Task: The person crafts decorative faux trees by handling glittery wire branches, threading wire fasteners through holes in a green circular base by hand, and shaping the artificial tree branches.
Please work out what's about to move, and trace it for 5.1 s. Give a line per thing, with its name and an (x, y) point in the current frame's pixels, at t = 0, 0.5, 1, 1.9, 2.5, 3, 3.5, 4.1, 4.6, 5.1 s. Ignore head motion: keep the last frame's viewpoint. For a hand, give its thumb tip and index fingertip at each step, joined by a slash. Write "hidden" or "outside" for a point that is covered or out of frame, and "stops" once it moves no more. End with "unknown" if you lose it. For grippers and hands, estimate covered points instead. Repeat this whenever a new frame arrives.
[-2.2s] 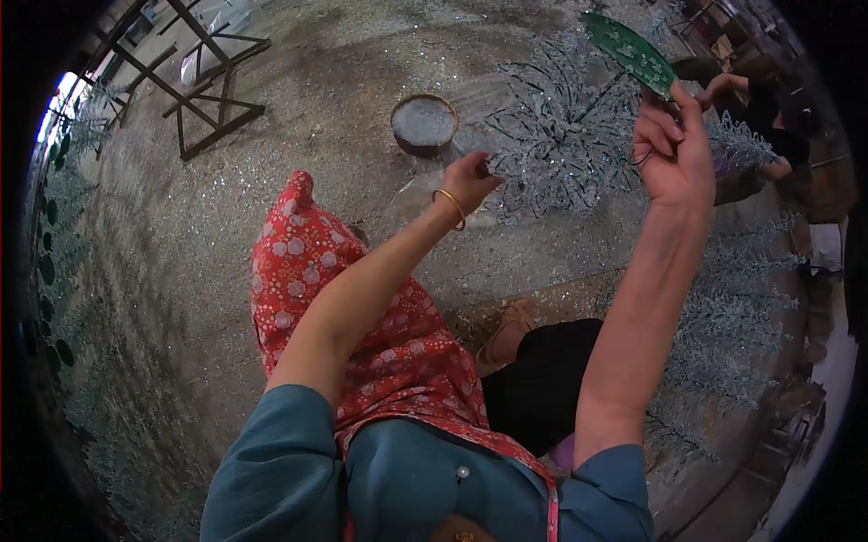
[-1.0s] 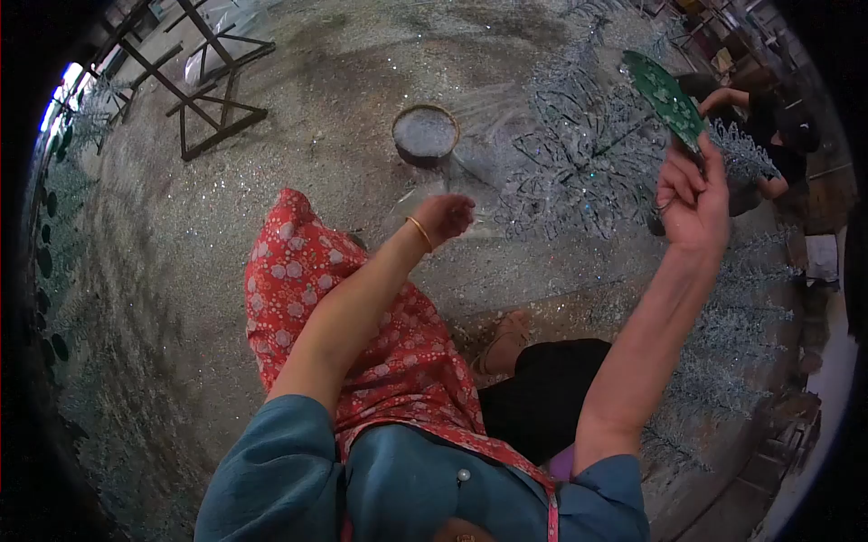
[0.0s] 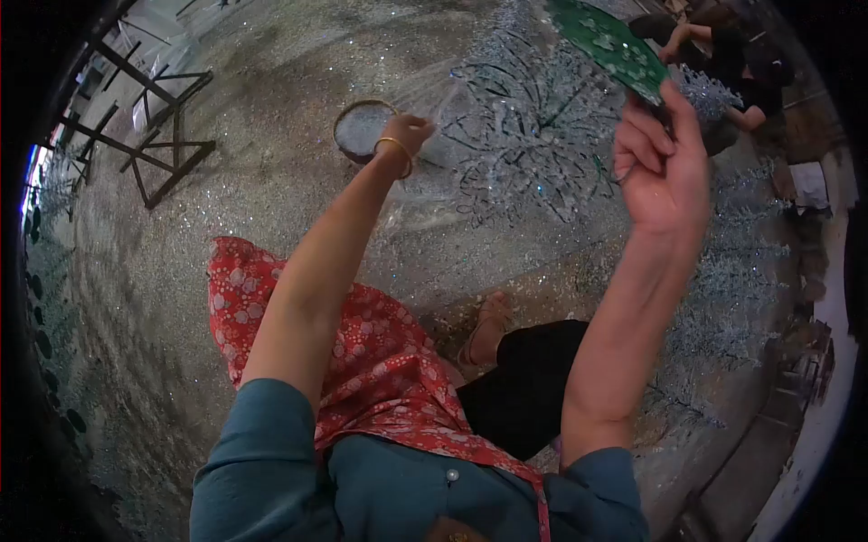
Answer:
small metal wire tool: (623, 176) (608, 157) (604, 160) (605, 155) (603, 155) (627, 164) (623, 159) (616, 156) (624, 162) (629, 169)
left hand: (427, 120)/(425, 130) (472, 234)/(478, 235) (504, 226)/(502, 226) (496, 263)/(501, 260) (476, 258)/(480, 266) (454, 188)/(448, 162) (445, 191)/(444, 195) (451, 186)/(459, 190) (422, 169)/(431, 169) (459, 176)/(462, 171)
right hand: (674, 89)/(666, 90) (651, 73)/(641, 68) (648, 75)/(642, 75) (648, 73)/(639, 70) (646, 71)/(635, 70) (679, 72)/(660, 67) (669, 70)/(656, 66) (663, 69)/(647, 62) (671, 74)/(651, 66) (672, 73)/(648, 65)

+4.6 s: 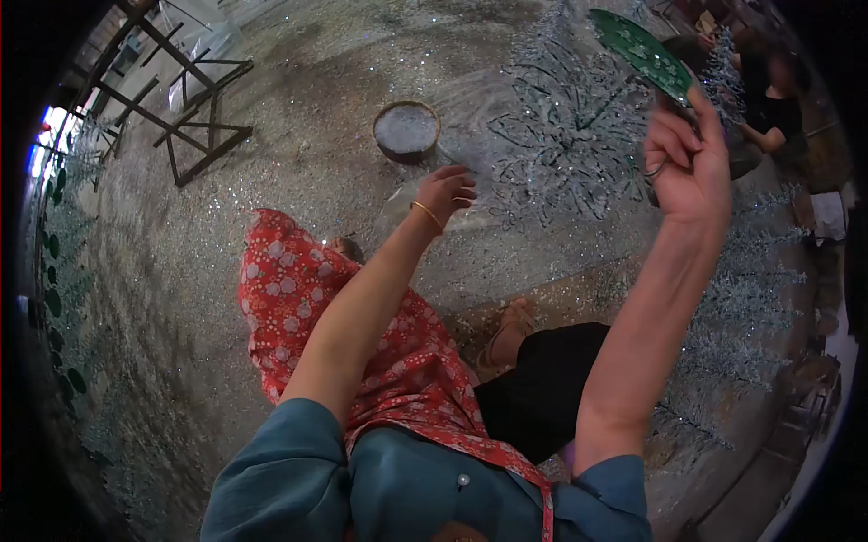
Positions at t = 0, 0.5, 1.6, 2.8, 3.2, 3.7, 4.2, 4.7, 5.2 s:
small metal wire tool: (654, 171) (658, 177) (671, 185) (684, 199) (687, 196) (690, 197) (671, 192) (666, 185) (622, 146)
left hand: (460, 169)/(468, 171) (496, 179)/(498, 175) (471, 166)/(473, 176) (473, 141)/(472, 128) (474, 177)/(476, 183) (483, 205)/(483, 205) (509, 213)/(509, 212) (473, 200)/(466, 197) (490, 188)/(498, 194)
right hand: (697, 94)/(680, 86) (698, 93)/(678, 85) (703, 103)/(680, 92) (720, 113)/(705, 114) (723, 113)/(709, 118) (730, 120)/(708, 110) (716, 108)/(699, 102) (713, 108)/(697, 100) (661, 79)/(654, 80)

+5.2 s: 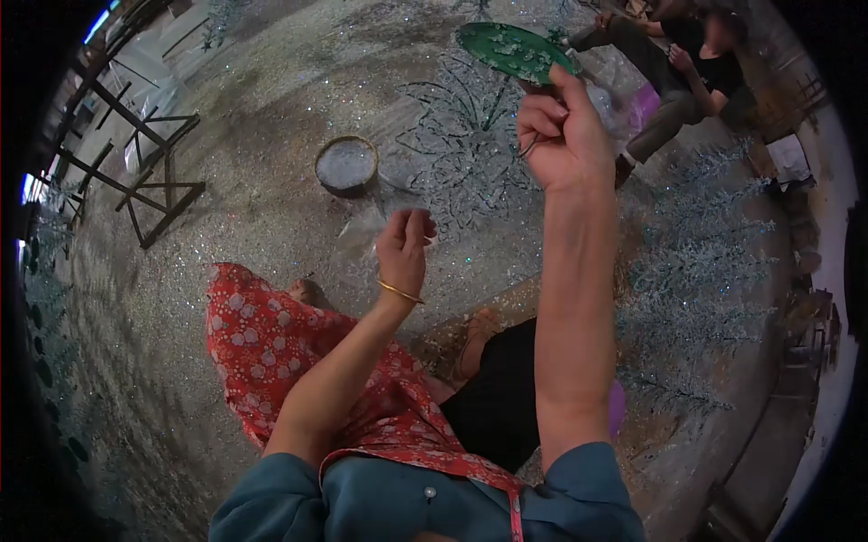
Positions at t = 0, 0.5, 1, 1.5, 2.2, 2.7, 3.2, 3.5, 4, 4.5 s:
glittery faux tree with green round base: (475, 129) (462, 127) (424, 109) (390, 122) (301, 84) (280, 52) (296, 46) (274, 51) (275, 61) (321, 77)
small metal wire tool: (528, 146) (514, 147) (471, 143) (478, 156) hidden hidden hidden hidden hidden hidden
left hand: (417, 213)/(428, 217) (411, 187)/(422, 187) (440, 184)/(441, 180) (390, 171)/(404, 164) (240, 140)/(275, 119) (216, 144)/(255, 96) (224, 149)/(262, 108) (228, 151)/(259, 104) (237, 160)/(269, 117) (267, 182)/(298, 150)
right hand: (555, 70)/(550, 73) (540, 68)/(539, 76) (497, 43)/(504, 57) (460, 43)/(442, 58) (428, 167)/(427, 162) (403, 130)/(408, 113) (412, 126)/(416, 125) (409, 120)/(407, 126) (470, 79)/(472, 72) (379, 117)/(374, 107)

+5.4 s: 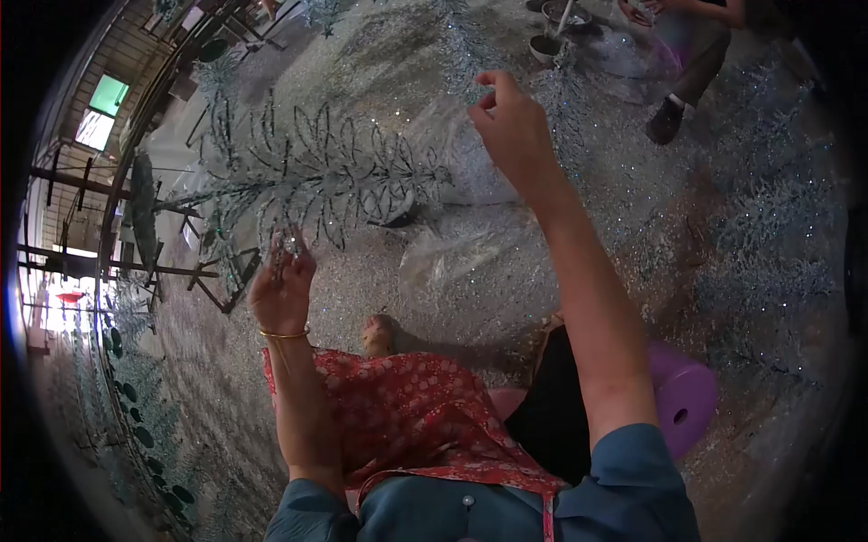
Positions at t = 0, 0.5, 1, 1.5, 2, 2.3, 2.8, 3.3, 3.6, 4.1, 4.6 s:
glittery faux tree with green round base: (285, 183) (259, 177) (237, 185) (238, 189) (273, 201) (296, 198) (323, 194) (358, 215) (367, 235) (392, 236) (382, 259)
small metal wire tool: hidden hidden hidden hidden (484, 193) (478, 189) (455, 218) hidden hidden hidden (453, 292)
left hand: (264, 271)/(282, 232) (233, 290)/(242, 228) (220, 283)/(238, 229) (226, 292)/(244, 240) (268, 285)/(280, 254) (294, 274)/(305, 250) (325, 262)/(337, 240) (367, 275)/(376, 256) (368, 281)/(397, 268) (292, 241)/(316, 226) (331, 234)/(369, 214)
right hand: (474, 103)/(480, 95) (466, 179)/(472, 167) (416, 181)/(414, 191) (432, 175)/(439, 179) (424, 127)/(414, 131) (428, 119)/(420, 137) (398, 147)/(397, 165) (383, 142)/(381, 170) (389, 158)/(390, 177) (412, 183)/(425, 190) (411, 234)/(414, 237)

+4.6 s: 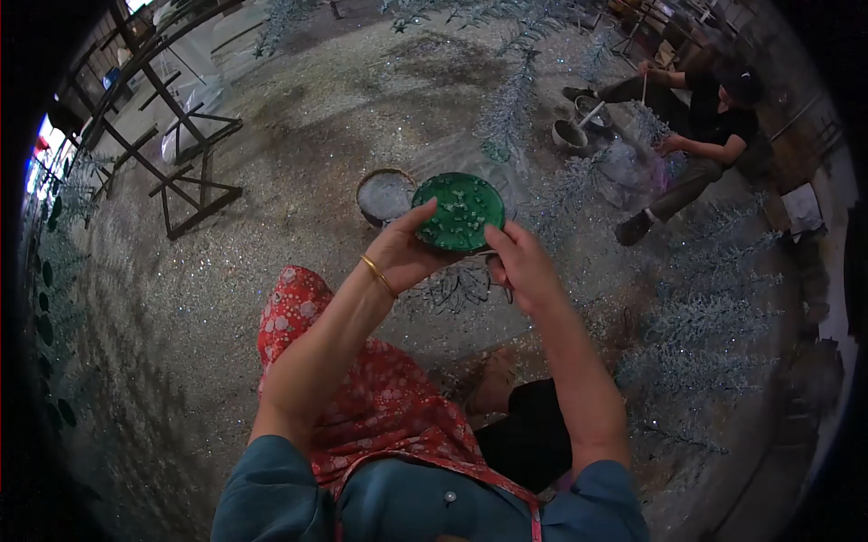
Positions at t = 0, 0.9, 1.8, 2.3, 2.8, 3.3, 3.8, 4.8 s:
glittery faux tree with green round base: (457, 237) (432, 244) (447, 266) (452, 288) (449, 280) (425, 296) (435, 281) (433, 280)
small metal wire tool: (505, 282) (439, 213) (440, 230) (441, 239) (475, 225) (464, 219) (454, 214) (439, 216)
left hand: (431, 199)/(456, 200) (424, 220)/(439, 213) (448, 258)/(455, 242) (452, 274)/(460, 265) (441, 278)/(451, 267) (421, 304)/(425, 299) (428, 282)/(437, 273) (428, 278)/(435, 271)
right hand: (493, 228)/(488, 232) (450, 195)/(427, 178) (455, 226)/(467, 216) (465, 235)/(471, 228) (490, 214)/(503, 209) (575, 142)/(582, 146) (455, 234)/(461, 217) (439, 223)/(450, 216)

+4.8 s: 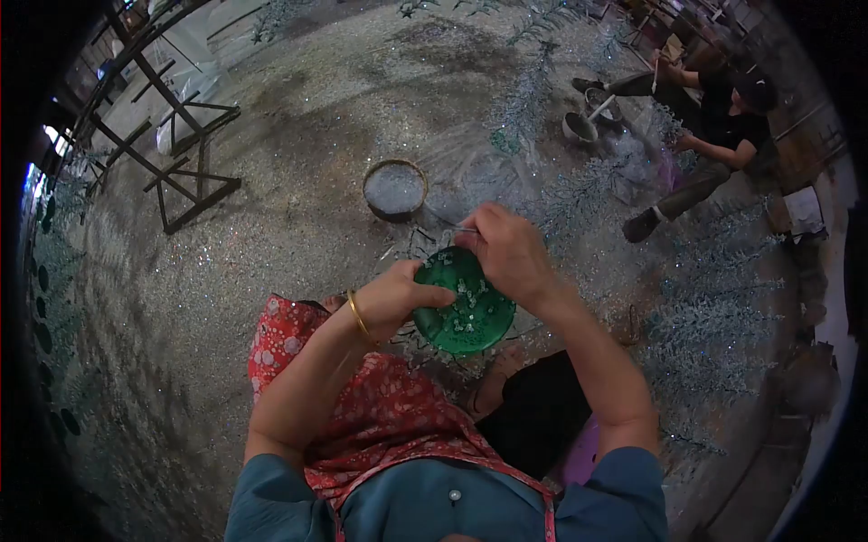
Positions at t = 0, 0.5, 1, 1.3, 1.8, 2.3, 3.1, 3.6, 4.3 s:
glittery faux tree with green round base: (458, 301) (460, 294) (452, 277) stops
small metal wire tool: (465, 230) (496, 235) (563, 170) (520, 242) (505, 220) (505, 229) (506, 221) (490, 221) (477, 258)
left hand: (454, 301)/(460, 290) (452, 293)/(458, 284) (444, 272)/(446, 258) (445, 265)/(447, 249) (445, 265)/(450, 252) (444, 268)/(450, 250) (445, 267)/(445, 256) (447, 270)/(450, 258) (442, 240)/(453, 256)
right hand: (465, 238)/(477, 230) (483, 243)/(495, 240) (541, 176)/(557, 187) (493, 260)/(516, 263) (483, 245)/(511, 234) (487, 250)/(506, 244) (483, 239)/(506, 238) (464, 252)/(499, 231) (494, 265)/(500, 260)

